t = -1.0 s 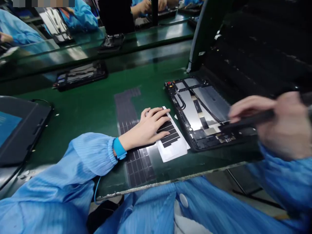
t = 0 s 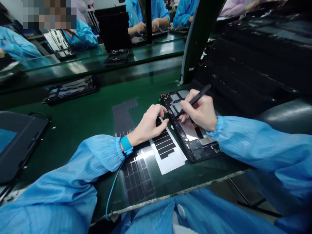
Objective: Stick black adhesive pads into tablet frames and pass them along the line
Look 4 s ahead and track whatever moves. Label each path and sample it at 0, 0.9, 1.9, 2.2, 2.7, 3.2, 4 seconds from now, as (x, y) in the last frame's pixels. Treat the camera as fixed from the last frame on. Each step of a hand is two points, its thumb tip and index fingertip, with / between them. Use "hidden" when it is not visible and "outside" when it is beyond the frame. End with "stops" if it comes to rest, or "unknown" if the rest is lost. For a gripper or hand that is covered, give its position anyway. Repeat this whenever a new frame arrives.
black tweezers: (194, 101) (198, 86) (140, 86) (140, 86) (183, 101) (180, 98) (180, 97)
left hand: (167, 122)/(163, 122) (171, 132)/(174, 134) (138, 111)/(136, 102) (139, 110)/(135, 102) (161, 123)/(161, 115) (170, 135)/(167, 131) (170, 134)/(170, 133)
right hand: (179, 101)/(188, 106) (177, 93)/(183, 96) (133, 90)/(138, 91) (132, 87)/(137, 88) (173, 105)/(179, 108) (172, 99)/(178, 104) (172, 98)/(177, 101)

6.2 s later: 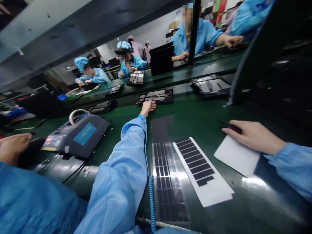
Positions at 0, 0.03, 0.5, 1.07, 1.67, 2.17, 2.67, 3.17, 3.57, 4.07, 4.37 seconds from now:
black tablet frame: (155, 98) (155, 98) (149, 104) stops
black tablet frame: (211, 86) (211, 86) (211, 86) (202, 87) (240, 139) (242, 160) stops
black tweezers: (231, 127) (231, 127) hidden hidden outside (282, 189) (240, 172) (253, 129) (244, 136) (271, 134) (181, 109)
white sheet of black pads: (199, 169) (199, 169) (203, 175) (206, 174) (203, 171) (200, 169) stops
left hand: (161, 101)/(160, 100) (162, 101)/(161, 101) (200, 167)/(198, 148) (203, 176)/(208, 154) (201, 171)/(204, 163) (203, 181)/(203, 162) (201, 179)/(202, 161) (208, 169)/(205, 157) (199, 153)/(206, 146) (204, 161)/(212, 166) (174, 135)/(177, 133)
right hand: (223, 130)/(228, 132) (223, 130)/(228, 132) (216, 96)/(213, 97) (202, 88)/(199, 90) (279, 167)/(286, 185) (246, 180)/(243, 186) (219, 178)/(220, 175) (225, 137)/(236, 141) (219, 138)/(232, 146) (230, 130)/(240, 137) (174, 113)/(177, 114)

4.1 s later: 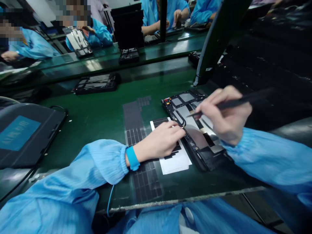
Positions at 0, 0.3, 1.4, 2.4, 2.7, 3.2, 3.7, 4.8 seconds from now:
black tablet frame: (197, 128) (197, 128) (197, 128) (197, 128) (197, 128) (197, 128) (197, 128) (204, 116)
black tweezers: (227, 104) (151, 89) (144, 89) (181, 101) (181, 102) (183, 100) (183, 100) (225, 86)
left hand: (174, 139)/(180, 141) (146, 118)/(149, 116) (143, 116)/(140, 105) (174, 141)/(170, 137) (174, 141)/(171, 138) (174, 140)/(175, 142) (179, 149)/(183, 138) (171, 88)/(162, 91)
right hand: (195, 106)/(203, 111) (144, 93)/(147, 94) (137, 88)/(142, 91) (173, 105)/(177, 107) (173, 104)/(177, 107) (174, 103)/(178, 105) (175, 100)/(179, 104) (215, 81)/(216, 90)

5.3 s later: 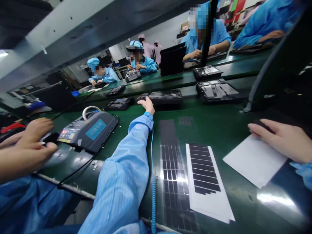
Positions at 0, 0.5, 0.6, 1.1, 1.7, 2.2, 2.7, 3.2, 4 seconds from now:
black tablet frame: (161, 98) (150, 105) stops
black tablet frame: (217, 90) (217, 90) (217, 90) (208, 91) (201, 90) (246, 126) (274, 173) stops
black tweezers: (263, 127) (237, 110) (233, 108) hidden hidden hidden hidden (249, 180) (283, 152)
left hand: (147, 96)/(145, 96) (171, 106)/(171, 109) (191, 125)/(189, 124) (211, 165)/(213, 149) (211, 163)/(213, 148) (208, 157)/(209, 148) (216, 176)/(212, 169) (212, 185)/(211, 172) (222, 163)/(228, 161)

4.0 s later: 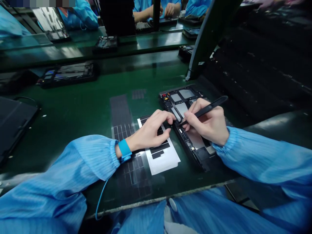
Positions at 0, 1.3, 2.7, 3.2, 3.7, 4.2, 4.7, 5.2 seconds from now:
black tweezers: (205, 109) (151, 118) (150, 118) (153, 103) (147, 129) (148, 124) (180, 99) (183, 97)
small clear backing film: (139, 94) (143, 99) (90, 94) hidden hidden hidden hidden hidden
left hand: (168, 130)/(172, 127) (143, 102)/(139, 93) (76, 101)/(72, 104) (131, 178)/(109, 197) (137, 148)/(131, 141) (135, 148)/(131, 140) (174, 137)/(173, 132) (172, 137)/(169, 137)
right hand: (182, 116)/(192, 120) (144, 128)/(152, 130) (143, 127)/(152, 128) (143, 116)/(150, 118) (137, 141)/(142, 143) (135, 136)/(144, 134) (169, 101)/(177, 108) (173, 99)/(180, 106)

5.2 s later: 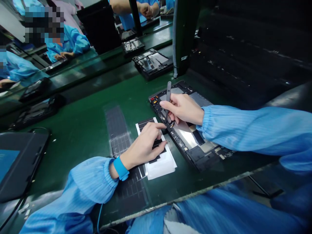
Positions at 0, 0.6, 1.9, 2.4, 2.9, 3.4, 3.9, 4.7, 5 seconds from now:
black tablet frame: (190, 125) (190, 125) (201, 123) (161, 103) (66, 97) (59, 105) stops
black tablet frame: (153, 63) (153, 63) (153, 63) (153, 63) (153, 63) (153, 63) (133, 76) (190, 127) (190, 127)
black tweezers: (168, 99) (168, 99) hidden (197, 81) (173, 101) (152, 66) hidden hidden (169, 142)
left hand: (165, 142)/(159, 143) (164, 142)/(162, 146) (178, 118)/(163, 134) (126, 80)/(121, 87) (73, 88)/(75, 89) (113, 83)/(114, 83) (109, 75)/(115, 88) (155, 151)/(152, 139) (155, 151)/(153, 139)
right hand: (159, 103)/(167, 108) (160, 103)/(167, 107) (188, 84)/(195, 92) (186, 73)/(193, 82) (167, 103)/(174, 106) (147, 75)/(152, 79) (150, 66)/(151, 71) unknown

